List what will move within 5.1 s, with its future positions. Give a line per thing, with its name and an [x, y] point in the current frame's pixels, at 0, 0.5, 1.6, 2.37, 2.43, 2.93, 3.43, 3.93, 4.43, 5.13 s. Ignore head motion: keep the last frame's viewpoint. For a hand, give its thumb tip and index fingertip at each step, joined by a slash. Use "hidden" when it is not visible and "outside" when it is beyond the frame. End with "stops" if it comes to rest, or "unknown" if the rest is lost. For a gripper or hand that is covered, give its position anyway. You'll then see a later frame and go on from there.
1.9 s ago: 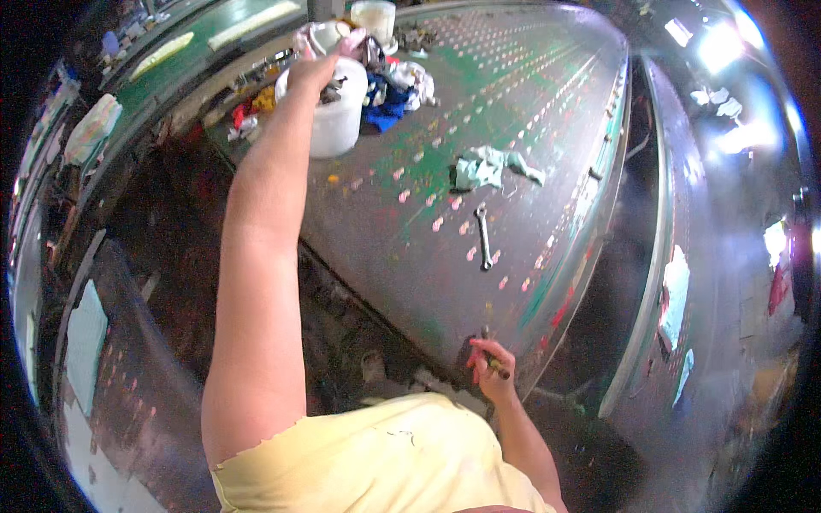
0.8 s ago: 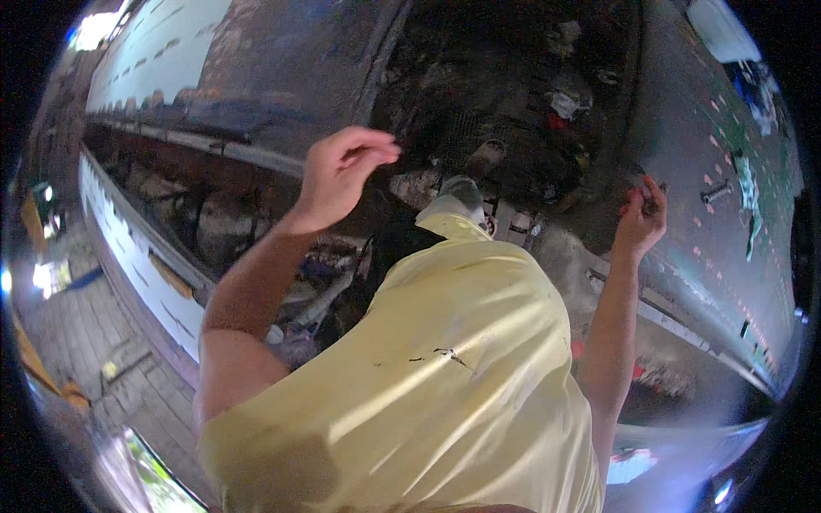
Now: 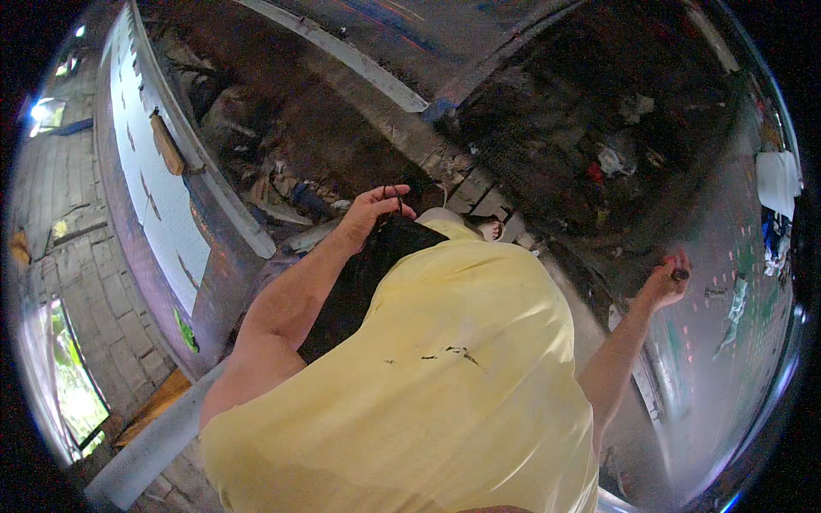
dark metal socket wrench: [679, 273] [684, 273] [668, 178] [632, 117] [629, 113] [522, 64] [329, 26] [272, 26] [212, 49] [187, 59]
left hand: [400, 202]/[406, 189] [379, 213]/[384, 191] [326, 184]/[345, 179] [328, 213]/[353, 215] [324, 214]/[347, 214] [241, 188]/[226, 184] [209, 157]/[207, 161] [214, 158]/[215, 163] [214, 157]/[215, 160] [201, 156]/[201, 160]
right hand: [672, 259]/[680, 248] [678, 256]/[688, 249] [660, 150]/[664, 137] [614, 105]/[613, 91] [609, 102]/[608, 87] [507, 52]/[497, 46] [331, 35]/[308, 32] [273, 34]/[261, 37] [218, 54]/[209, 63] [194, 65]/[187, 71]

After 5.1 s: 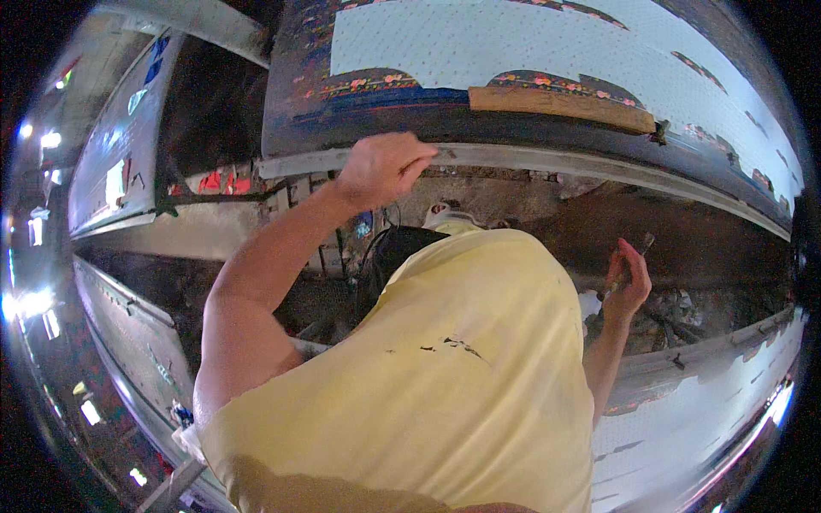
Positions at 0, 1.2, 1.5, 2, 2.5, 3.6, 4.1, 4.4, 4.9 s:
dark metal socket wrench: [631, 263] [589, 240] [581, 241] [578, 237] [567, 240] [556, 238] stops
left hand: [424, 166]/[427, 158] [379, 236]/[384, 223] [361, 217]/[372, 223] [364, 246]/[375, 239] [363, 245]/[380, 244] [360, 241]/[366, 238] [386, 244]/[395, 245] [390, 236]/[400, 245] [402, 236]/[399, 244]
right hand: [615, 255]/[620, 243] [570, 225]/[571, 214] [565, 222]/[564, 209] [563, 219]/[559, 205] [552, 222]/[548, 207] [539, 223]/[536, 209] stops

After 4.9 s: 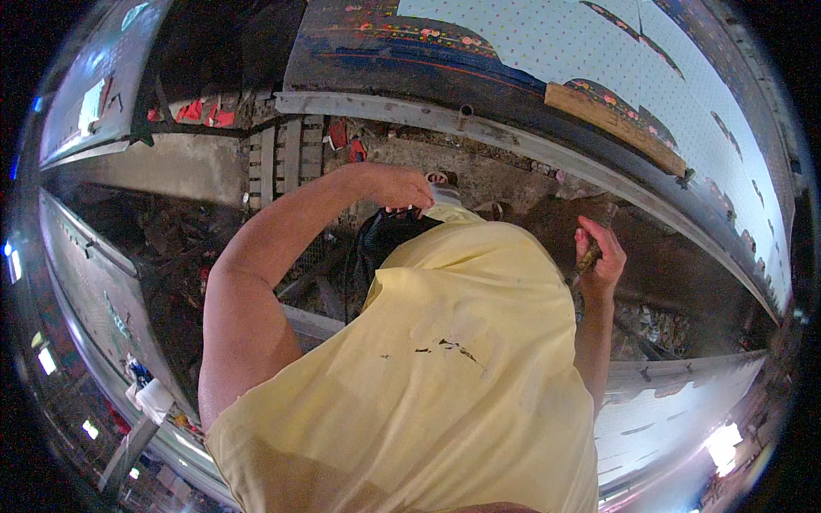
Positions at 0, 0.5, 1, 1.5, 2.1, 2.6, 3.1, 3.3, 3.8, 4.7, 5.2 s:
dark metal socket wrench: [593, 251] [593, 253] [594, 255] [597, 261] [601, 263] [601, 261] [604, 256] [603, 258] [600, 258] [570, 232] [576, 232]
left hand: [429, 208]/[419, 215] [422, 212]/[428, 214] [417, 219]/[423, 216] [419, 224]/[417, 211] [421, 225]/[423, 220] [424, 220]/[423, 215] [424, 218]/[427, 219] [420, 225]/[422, 222] [416, 225]/[423, 220] [419, 200]/[420, 199] [431, 194]/[434, 189]
right hand: [581, 229]/[582, 216] [581, 234]/[582, 222] [582, 240]/[584, 225] [587, 245]/[590, 229] [589, 249]/[592, 232] [589, 247]/[592, 232] [592, 244]/[594, 228] [591, 243]/[593, 229] [588, 243]/[591, 229] [563, 230]/[570, 210] [567, 236]/[574, 211]

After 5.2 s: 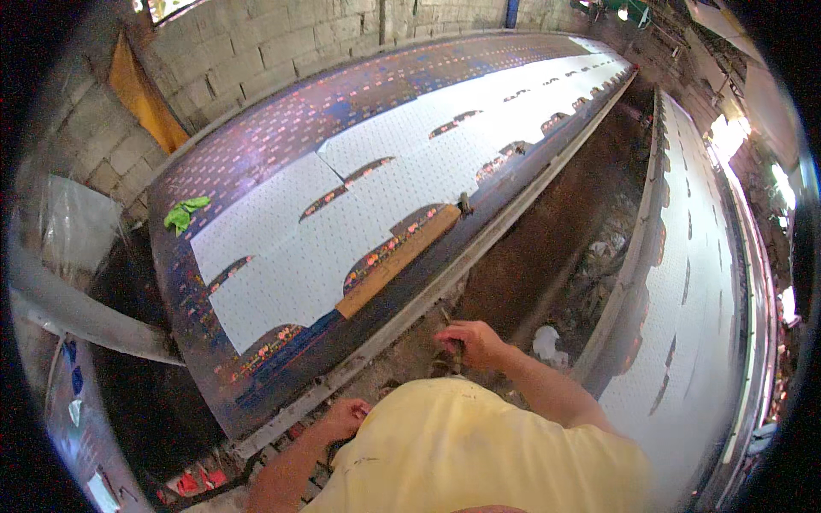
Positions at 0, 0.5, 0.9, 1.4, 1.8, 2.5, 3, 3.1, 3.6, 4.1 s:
dark metal socket wrench: [454, 341] [492, 266] [481, 199] [464, 191] [512, 197] [509, 235] [481, 258] [479, 258] [468, 265] [492, 280]
flat wooden plank: [400, 262] [400, 262] [400, 262] [395, 264] [414, 281] [397, 316] stops
small metal stopper clamp: [464, 204] [464, 204] [464, 204] [462, 211] [512, 204] [492, 243] [466, 255] [463, 254] [458, 259] hidden
left hand: [372, 421]/[371, 415] [385, 401]/[384, 395] [420, 373]/[419, 365] [412, 270]/[401, 247] [440, 281]/[430, 258] [423, 313]/[410, 289] [406, 321]/[398, 299] [406, 320]/[398, 298] [411, 317]/[403, 290] [452, 276]/[458, 256]
right hand: [454, 348]/[436, 337] [479, 269]/[471, 253] [483, 208]/[469, 199] [473, 203]/[462, 199] [507, 198]/[505, 187] [492, 233]/[486, 225] [472, 260]/[462, 247] [468, 260]/[459, 247] [461, 274]/[449, 252] [485, 281]/[479, 263]

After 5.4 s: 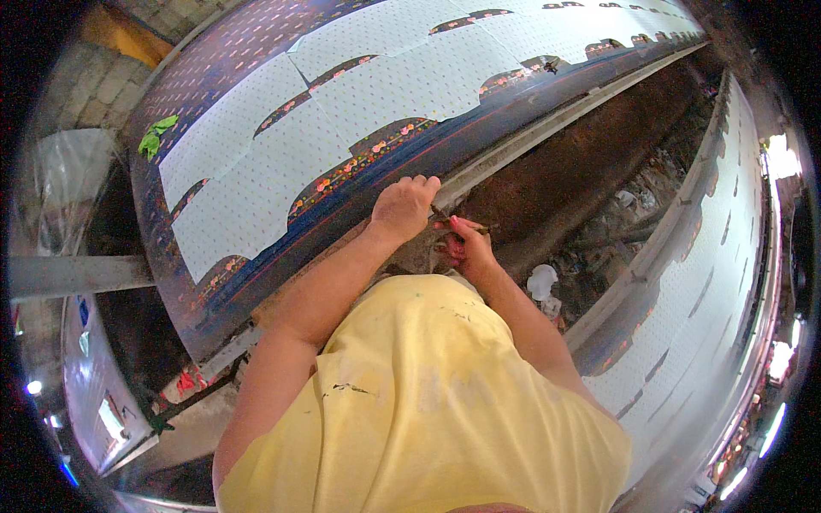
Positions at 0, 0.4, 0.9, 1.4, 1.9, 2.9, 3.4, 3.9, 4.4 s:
dark metal socket wrench: [459, 226] [455, 229] [449, 239] [456, 247] [456, 220] [468, 211] [474, 211] [470, 224] [529, 205]
left hand: [424, 203]/[427, 192] [423, 203]/[430, 190] [428, 208]/[432, 194] [421, 220]/[424, 207] [416, 217]/[408, 199] [397, 240]/[380, 218] [393, 241]/[381, 219] [394, 246]/[384, 224] [390, 256]/[382, 233]
right hand: [449, 224]/[445, 222] [452, 235]/[449, 211] [447, 234]/[444, 214] [437, 236]/[438, 232] [447, 220]/[439, 224] [453, 215]/[453, 215] [452, 211]/[446, 215] [453, 227]/[445, 230] [511, 201]/[505, 197]

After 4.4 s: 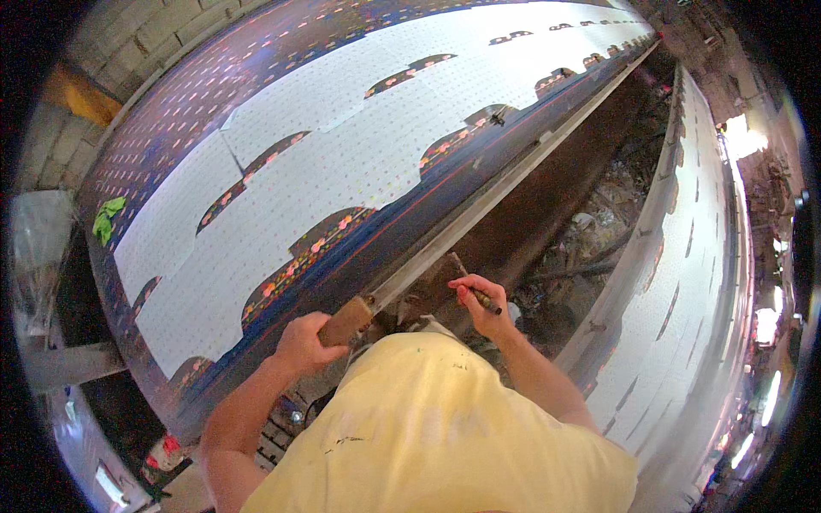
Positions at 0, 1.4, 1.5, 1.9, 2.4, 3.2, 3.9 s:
dark metal socket wrench: [476, 290] [523, 118] [535, 123] [558, 161] [528, 173] [512, 187] [517, 207]
flat wooden plank: [300, 355] [397, 266] [418, 246] [451, 213] [438, 232] [440, 234] [424, 235]
small metal stopper clamp: [496, 119] [513, 123] [525, 130] [551, 154] [513, 170] [499, 174] hidden
left hand: [343, 353]/[333, 328] [461, 235]/[455, 200] [481, 219]/[476, 186] [500, 193]/[493, 164] [480, 213]/[473, 180] [494, 196]/[491, 157] [496, 178]/[499, 169]
right hand: [458, 288]/[451, 284] [515, 127]/[513, 118] [524, 133]/[522, 123] [547, 163]/[547, 147] [523, 177]/[516, 158] [511, 187]/[499, 162] [517, 205]/[513, 191]

